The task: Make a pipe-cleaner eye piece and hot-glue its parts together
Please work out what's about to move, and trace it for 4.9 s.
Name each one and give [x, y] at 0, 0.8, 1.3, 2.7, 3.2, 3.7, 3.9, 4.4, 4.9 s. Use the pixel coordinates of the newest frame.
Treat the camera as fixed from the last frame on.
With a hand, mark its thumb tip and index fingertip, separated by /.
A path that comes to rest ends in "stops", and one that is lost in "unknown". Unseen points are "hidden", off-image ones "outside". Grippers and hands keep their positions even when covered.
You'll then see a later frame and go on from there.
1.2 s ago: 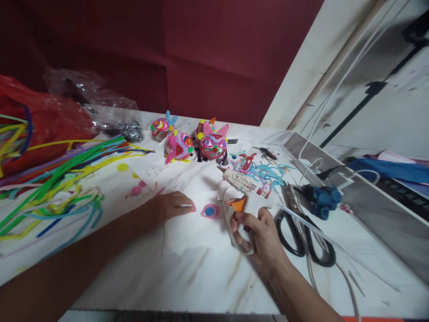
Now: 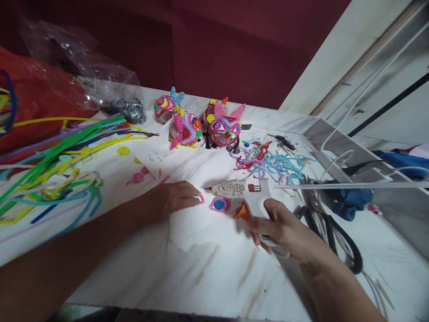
white hot glue gun with orange trigger: [253, 199] [251, 207] [250, 206] [250, 207] [251, 207] [252, 208] [252, 208] [253, 210] [259, 207]
right hand: [246, 225]/[255, 226] [243, 230]/[239, 229] [242, 230]/[241, 230] [241, 230]/[252, 230] [242, 232]/[250, 233] [242, 233]/[248, 237] [241, 233]/[247, 236] [241, 234]/[248, 239] [246, 230]/[264, 239]

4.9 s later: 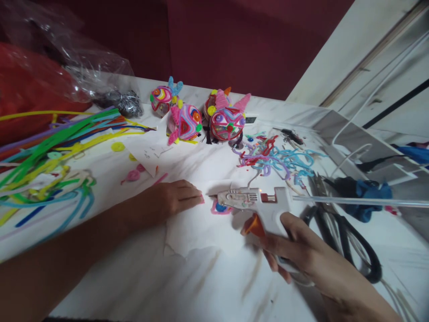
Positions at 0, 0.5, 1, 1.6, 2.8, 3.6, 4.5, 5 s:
white hot glue gun with orange trigger: [266, 209] [273, 205] [278, 188] [267, 187] [263, 191] stops
left hand: [189, 204]/[210, 204] [187, 204]/[209, 205] [188, 204]/[208, 205] [188, 201]/[205, 206] [190, 204]/[207, 204] [191, 205]/[202, 207] stops
right hand: [251, 236]/[271, 245] [258, 229]/[274, 239] [265, 201]/[275, 208] [269, 195]/[271, 200] [215, 203]/[200, 200] [211, 205]/[202, 201] [209, 204]/[203, 202] [209, 205]/[205, 203]

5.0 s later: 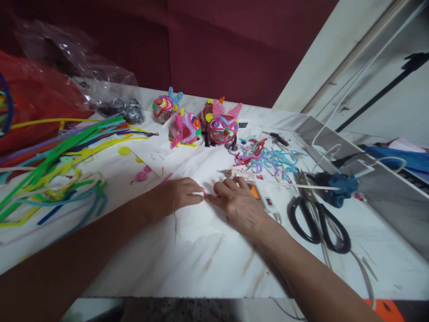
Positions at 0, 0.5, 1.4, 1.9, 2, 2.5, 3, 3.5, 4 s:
right hand: [212, 198]/[208, 198] [216, 198]/[209, 197] [209, 200]/[207, 201] [209, 199]/[207, 200] [209, 199]/[206, 201] [217, 199]/[208, 199] [219, 199]/[209, 201] [219, 201]/[208, 201] [265, 186]/[257, 191]

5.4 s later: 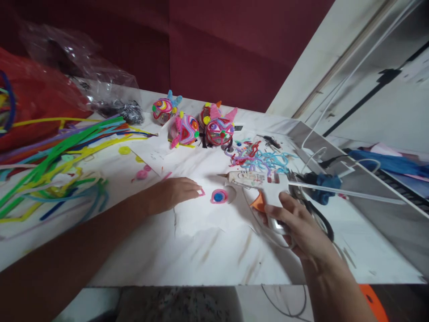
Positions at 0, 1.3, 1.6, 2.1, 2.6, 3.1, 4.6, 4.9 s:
white hot glue gun with orange trigger: [267, 189] [250, 208] [253, 203] [246, 200] stops
right hand: [262, 206]/[275, 202] [245, 226]/[260, 232] [246, 220]/[256, 223] [241, 216]/[244, 216] [239, 216]/[240, 215] stops

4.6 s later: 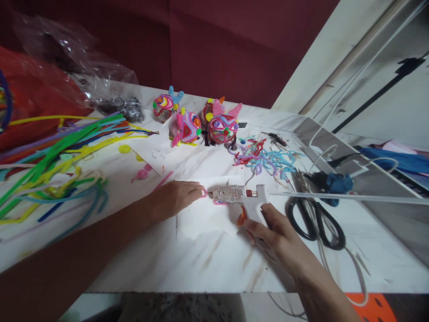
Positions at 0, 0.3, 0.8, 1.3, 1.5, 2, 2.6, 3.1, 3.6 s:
white hot glue gun with orange trigger: [250, 202] [249, 201] [251, 204] [251, 204] [251, 204] [251, 204] [264, 205] [272, 209] [264, 208]
right hand: [244, 217]/[249, 218] [243, 216]/[246, 216] [245, 219]/[257, 225] [246, 220]/[258, 226] [246, 220]/[254, 224] [246, 221]/[258, 226] [257, 221]/[270, 230] [264, 225]/[273, 229] [258, 223]/[270, 231]

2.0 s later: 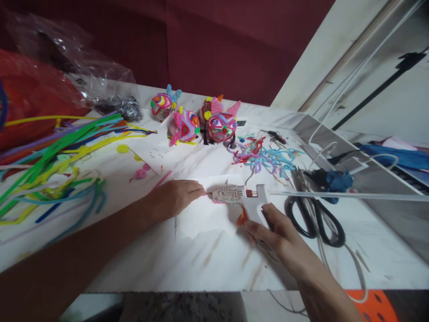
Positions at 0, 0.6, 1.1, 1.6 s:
white hot glue gun with orange trigger: [250, 202] [263, 204] [271, 207] [263, 206]
right hand: [245, 219]/[257, 224] [256, 219]/[269, 228] [262, 224]/[272, 227] [257, 221]/[269, 229]

